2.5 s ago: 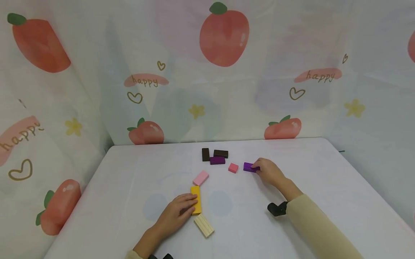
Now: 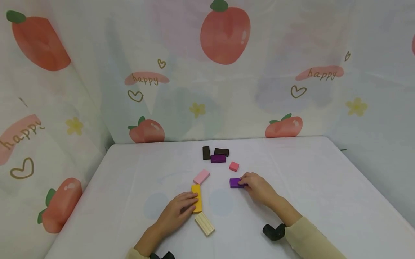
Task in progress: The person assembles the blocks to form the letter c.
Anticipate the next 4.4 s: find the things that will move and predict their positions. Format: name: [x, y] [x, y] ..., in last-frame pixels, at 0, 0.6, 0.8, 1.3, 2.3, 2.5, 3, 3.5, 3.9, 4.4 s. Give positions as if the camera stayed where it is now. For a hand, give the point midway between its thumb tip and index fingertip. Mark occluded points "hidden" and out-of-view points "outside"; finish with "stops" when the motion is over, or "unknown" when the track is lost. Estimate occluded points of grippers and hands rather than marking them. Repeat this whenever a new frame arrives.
bright purple block: [238, 183] [237, 187] [237, 187] [238, 191] [235, 206] [233, 210] [230, 218] [228, 224] [227, 226] [226, 230]
left hand: [205, 203] [205, 204] [205, 205] [209, 212] stops
right hand: [249, 185] [249, 189] [248, 189] [249, 193] [247, 208] [246, 212] [243, 220] [240, 225] [239, 228] [236, 232]

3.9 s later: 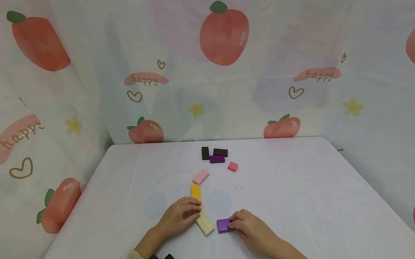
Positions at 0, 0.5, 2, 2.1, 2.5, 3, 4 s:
bright purple block: [226, 225] [225, 229] [224, 234] stops
right hand: [238, 228] [235, 232] [235, 237] stops

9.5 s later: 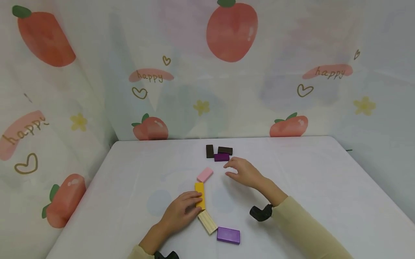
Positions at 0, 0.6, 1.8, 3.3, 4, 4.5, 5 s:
dark plum block: [222, 158] [221, 157] [220, 157] [219, 161] [218, 165] stops
right hand: [232, 171] [229, 159] [227, 158] [226, 162] [226, 166] stops

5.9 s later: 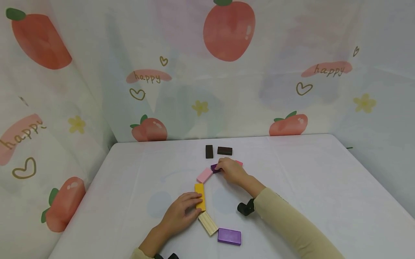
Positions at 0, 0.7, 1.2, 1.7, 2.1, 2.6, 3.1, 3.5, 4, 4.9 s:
dark brown block: [225, 150] [225, 150] [225, 150] [225, 150] [223, 151] [224, 151] [228, 151] [237, 151] [244, 153] [251, 159]
right hand: [225, 170] [224, 170] [225, 164] [232, 156] [230, 151] [231, 151] [237, 151] [245, 152] [252, 154] [259, 160]

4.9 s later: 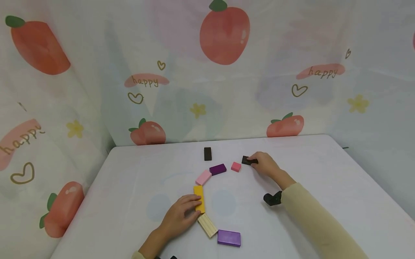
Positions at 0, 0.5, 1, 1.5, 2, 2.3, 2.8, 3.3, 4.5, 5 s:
dark brown block: [249, 160] [253, 166] [254, 170] [254, 175] [253, 180] [252, 183] [252, 189] [251, 195] [251, 208] [251, 214]
right hand: [257, 161] [261, 167] [262, 172] [262, 177] [261, 182] [261, 186] [259, 191] [259, 197] [258, 210] [260, 216]

